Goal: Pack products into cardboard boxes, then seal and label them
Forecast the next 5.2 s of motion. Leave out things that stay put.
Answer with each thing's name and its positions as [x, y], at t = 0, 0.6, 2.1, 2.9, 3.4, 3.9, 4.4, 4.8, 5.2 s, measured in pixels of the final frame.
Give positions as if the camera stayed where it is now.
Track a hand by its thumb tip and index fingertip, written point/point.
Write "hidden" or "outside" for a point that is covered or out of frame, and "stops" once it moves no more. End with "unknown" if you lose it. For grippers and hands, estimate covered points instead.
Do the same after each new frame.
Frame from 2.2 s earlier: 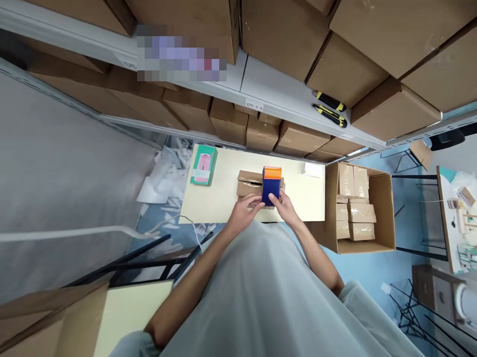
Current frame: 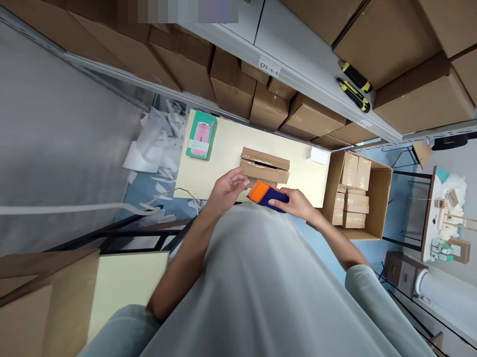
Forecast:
orange and blue tape dispenser: [268, 195] [276, 169] [272, 171] [274, 174] [305, 178] [308, 179] [305, 182] [298, 184] [300, 187]
small cardboard shipping box: [265, 167] [265, 167] [262, 173] [269, 174] [272, 174] [273, 174] [272, 176] [265, 174] [265, 174]
left hand: [250, 182]/[245, 169] [230, 157]/[223, 150] [264, 187]/[248, 153] unknown
right hand: [267, 201]/[277, 204] [270, 170]/[286, 175] [265, 174]/[278, 175] [276, 180]/[284, 174] [308, 184]/[313, 186] [313, 184]/[317, 185] [308, 186]/[313, 188] [299, 186]/[306, 189] [301, 189]/[308, 192]

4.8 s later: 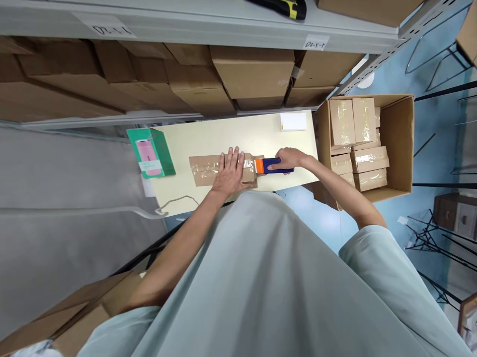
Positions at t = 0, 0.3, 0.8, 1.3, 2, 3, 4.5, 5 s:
orange and blue tape dispenser: [274, 166] [275, 168] [278, 165] [243, 116] outside outside stops
small cardboard shipping box: [222, 170] [223, 170] [224, 169] [225, 170] [205, 185] [221, 173] [206, 146] [227, 163]
left hand: [256, 183]/[242, 152] [256, 180]/[243, 152] [257, 178]/[246, 152] [260, 181]/[247, 152] [158, 36]/outside [212, 170]/[194, 164] [190, 170]/[189, 165] [209, 178]/[210, 175]

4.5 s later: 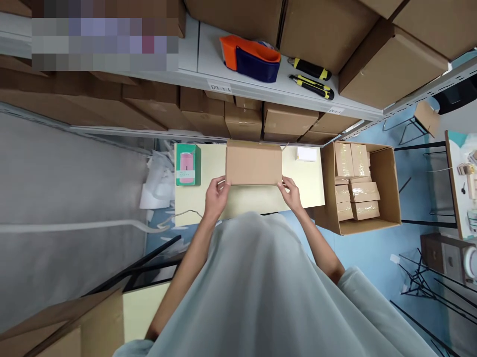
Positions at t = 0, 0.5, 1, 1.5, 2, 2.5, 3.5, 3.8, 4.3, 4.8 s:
small cardboard shipping box: [253, 164] [256, 180] [253, 179] [257, 185] [258, 184] [254, 187] stops
left hand: [229, 181]/[226, 178] [235, 192]/[234, 189] [225, 176]/[228, 174] [225, 190]/[225, 188] [230, 191]/[230, 197] [236, 204]/[223, 185] [235, 194]/[229, 185] [247, 198]/[228, 179] [242, 200]/[225, 178] [242, 203]/[229, 177]
right hand: [278, 182]/[278, 175] [277, 187]/[276, 186] [275, 176]/[276, 173] [281, 187]/[278, 185] [284, 184]/[284, 181] [273, 190]/[272, 185] [275, 188]/[274, 184] [274, 187]/[273, 182] [270, 199]/[274, 176] [268, 187]/[271, 167]

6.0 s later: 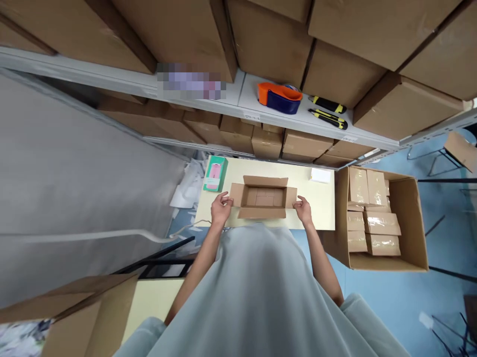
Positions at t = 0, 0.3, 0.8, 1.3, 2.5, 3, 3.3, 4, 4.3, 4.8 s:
small cardboard shipping box: [264, 197] [246, 209] [162, 298] outside outside outside outside outside outside outside
crumpled white paper wad: hidden hidden hidden hidden hidden [18, 351] [71, 356] [132, 331] stops
left hand: [232, 198]/[228, 193] [209, 227]/[205, 222] [131, 342]/[131, 330] outside outside outside outside outside outside outside
right hand: [292, 201]/[295, 196] [280, 201]/[280, 194] [201, 253]/[205, 241] [123, 321]/[137, 303] outside outside outside outside outside outside

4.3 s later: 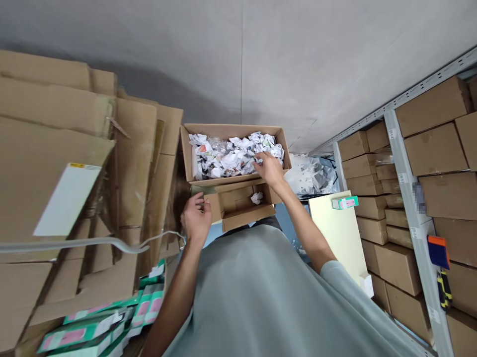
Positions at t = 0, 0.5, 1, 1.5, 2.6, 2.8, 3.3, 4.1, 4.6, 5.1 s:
small cardboard shipping box: [243, 202] [243, 204] [241, 205] [242, 205] [245, 201] [244, 202] [242, 204] [249, 205] [316, 232] [348, 253]
crumpled white paper wad: [257, 197] [257, 197] [257, 197] [257, 197] [257, 197] [257, 197] [259, 199] [263, 202] [317, 241] [342, 260]
crumpled white paper wad: hidden [235, 149] [252, 191] [244, 201] [242, 200] [242, 200] [245, 202] [250, 205] [312, 232] [341, 250]
crumpled white paper wad: hidden hidden hidden hidden [272, 157] [274, 157] [231, 205] [236, 206] [305, 224] [340, 241]
left hand: [207, 200]/[203, 194] [206, 203]/[203, 196] [207, 203]/[204, 195] [207, 203]/[205, 196] [207, 202]/[205, 195] [207, 203]/[205, 195] [210, 212]/[206, 203] [217, 213]/[211, 202] [299, 214]/[298, 204] [341, 233]/[341, 227]
right hand: [255, 162]/[254, 157] [233, 156]/[238, 149] [257, 191]/[258, 185] [250, 203]/[250, 194] [269, 161]/[273, 161] [268, 166]/[272, 165] [230, 208]/[234, 203] [285, 202]/[285, 204] [344, 259]/[338, 264] [366, 281]/[356, 282]

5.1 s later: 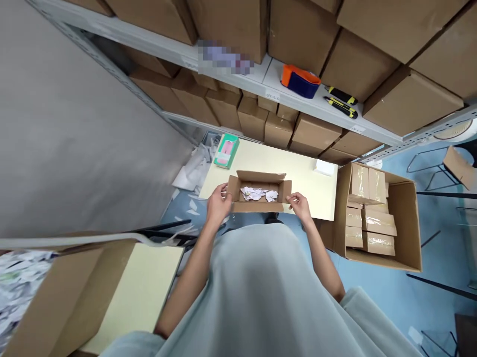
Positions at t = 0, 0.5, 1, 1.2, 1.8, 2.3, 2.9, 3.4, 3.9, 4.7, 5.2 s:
small cardboard shipping box: [259, 192] [269, 186] [267, 188] [267, 188] [267, 188] [267, 188] [267, 188] [267, 188] [267, 188] [272, 187] [245, 199]
green and pink product box: [226, 151] [226, 151] [226, 151] [224, 149] [226, 151] [249, 151] [273, 190] [271, 190] [274, 189] [272, 187] [247, 198]
crumpled white paper wad: [271, 195] [280, 189] [277, 191] [277, 191] [277, 191] [277, 191] hidden hidden hidden hidden hidden
crumpled white paper wad: [257, 194] [268, 187] [265, 188] [265, 188] [265, 188] [265, 188] hidden hidden hidden hidden hidden
crumpled white paper wad: [247, 192] [259, 184] [255, 184] [255, 184] [255, 184] [255, 184] hidden hidden hidden hidden hidden
left hand: [229, 193]/[228, 184] [242, 185]/[242, 176] [221, 165]/[214, 158] [223, 165]/[209, 155] [226, 162]/[220, 158] [231, 163]/[232, 146] [253, 192]/[265, 178] [254, 192]/[263, 180] [258, 192]/[266, 180] [244, 184]/[239, 175] [209, 205]/[200, 193]
right hand: [286, 194]/[290, 199] [294, 189]/[298, 194] [273, 162]/[274, 161] [249, 150]/[250, 149] [254, 154]/[254, 155] [268, 138]/[273, 138] [288, 185]/[290, 185] [278, 189]/[282, 185] [278, 189]/[282, 185] [297, 188]/[299, 195] [273, 191]/[281, 199]

